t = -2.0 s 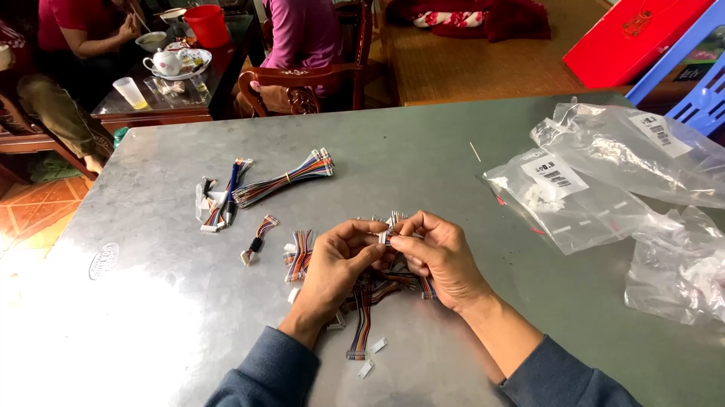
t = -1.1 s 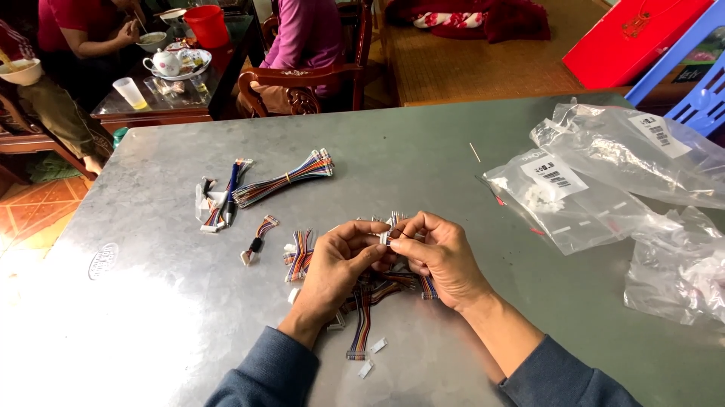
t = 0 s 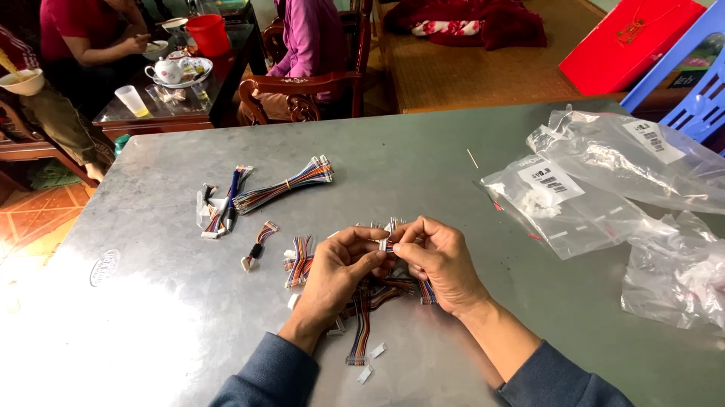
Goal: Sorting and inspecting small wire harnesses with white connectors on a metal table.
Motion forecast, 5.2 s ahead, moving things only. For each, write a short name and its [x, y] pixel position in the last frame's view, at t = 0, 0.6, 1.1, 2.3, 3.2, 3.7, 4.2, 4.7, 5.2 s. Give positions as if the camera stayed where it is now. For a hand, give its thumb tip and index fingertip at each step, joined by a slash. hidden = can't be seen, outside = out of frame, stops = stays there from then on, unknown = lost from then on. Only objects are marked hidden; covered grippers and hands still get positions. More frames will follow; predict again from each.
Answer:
multicolored wire harness with white connectors: [392, 245] [392, 245] [396, 242] [482, 248] stops
multicolored wire harness with white connectors: hidden hidden hidden hidden hidden hidden [410, 212] [390, 221] [387, 226]
pile of loose multicolored wire harnesses: [360, 284] [360, 284] [360, 284] [356, 227] [373, 221] [347, 211] stops
left hand: [386, 255]/[387, 234] [386, 254]/[387, 234] [387, 254]/[378, 216] [297, 212]/[308, 247] [407, 303]/[386, 224] [388, 262]/[386, 231] [377, 240]/[373, 236] [385, 245]/[387, 246] [373, 258]/[372, 272]
right hand: [392, 247]/[402, 246] [391, 250]/[403, 249] [392, 244]/[402, 240] [354, 286]/[355, 269] [401, 251]/[411, 246] [418, 251]/[424, 255] [422, 218]/[424, 220] [397, 222]/[403, 211] [380, 240]/[378, 242]

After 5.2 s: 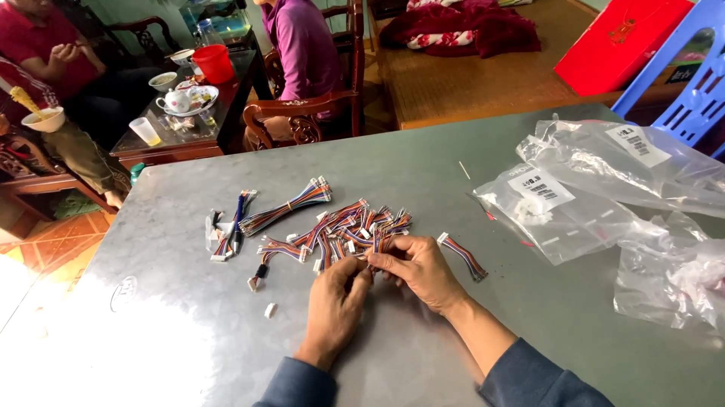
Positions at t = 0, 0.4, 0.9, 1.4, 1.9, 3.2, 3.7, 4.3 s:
multicolored wire harness with white connectors: [376, 243] [387, 245] [377, 237] [406, 244] [400, 235] [384, 242] stops
small white connector housing: hidden hidden hidden [386, 263] hidden [361, 245] [364, 247] hidden
left hand: [365, 274]/[364, 287] [383, 261]/[388, 275] [369, 253]/[379, 263] [395, 277]/[400, 275] [371, 255]/[367, 252] [359, 247]/[364, 233] [362, 250]/[369, 238] [366, 249]/[371, 245]
right hand: [369, 257]/[368, 258] [380, 243]/[387, 256] [398, 228]/[399, 243] [398, 233]/[401, 241] [392, 244]/[393, 241] [371, 257]/[377, 253] [368, 260]/[373, 256] [376, 255]/[377, 257]

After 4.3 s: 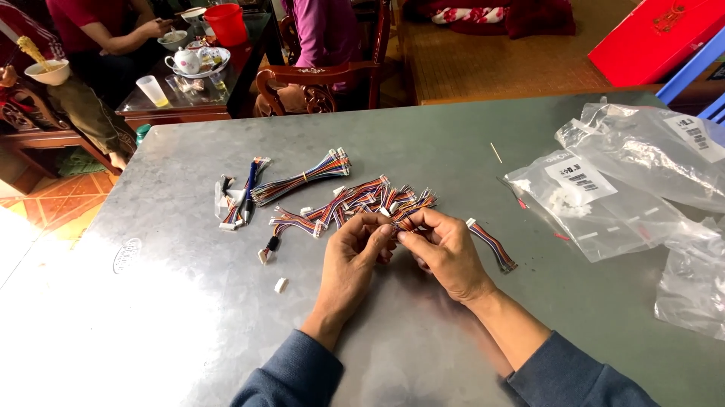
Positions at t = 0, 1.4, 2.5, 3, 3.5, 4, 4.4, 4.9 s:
left hand: [387, 227]/[393, 223] [393, 230]/[397, 224] [395, 243]/[399, 218] [392, 242]/[397, 219] [390, 239]/[395, 220] [392, 229]/[397, 228] [392, 245]/[397, 220] [393, 244]/[397, 217]

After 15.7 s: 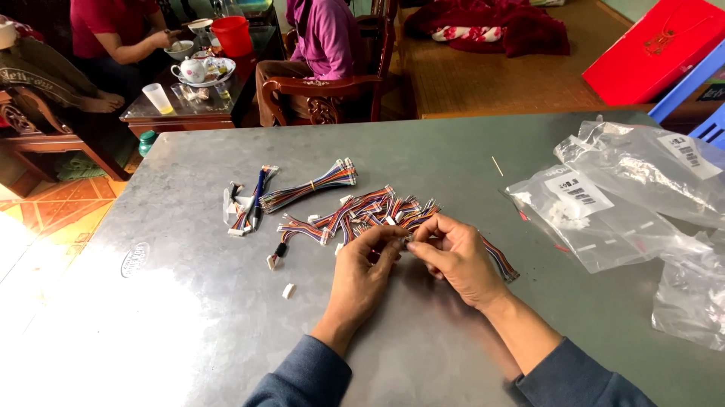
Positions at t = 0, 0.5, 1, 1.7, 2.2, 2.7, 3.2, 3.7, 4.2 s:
multicolored wire harness with white connectors: [411, 241] [500, 250] [508, 260] stops
multicolored wire harness with white connectors: hidden hidden [398, 231] [401, 225] [410, 229] [411, 229] [417, 230] [408, 221] [406, 224]
small white connector housing: [404, 242] [475, 248] hidden hidden hidden hidden hidden hidden hidden
left hand: [397, 244]/[407, 231] [363, 219]/[376, 263] [365, 216]/[386, 265] [383, 233]/[385, 246] [393, 236]/[378, 206] [403, 243]/[402, 238] [401, 253]/[408, 266] [405, 244]/[413, 253] [404, 245]/[410, 259]
right hand: [408, 248]/[418, 247] [479, 256]/[482, 251] [406, 244]/[407, 229] [415, 215]/[413, 225] [429, 231]/[429, 249] [397, 233]/[397, 239] [405, 237]/[410, 248] [400, 233]/[407, 240] [405, 227]/[410, 216]

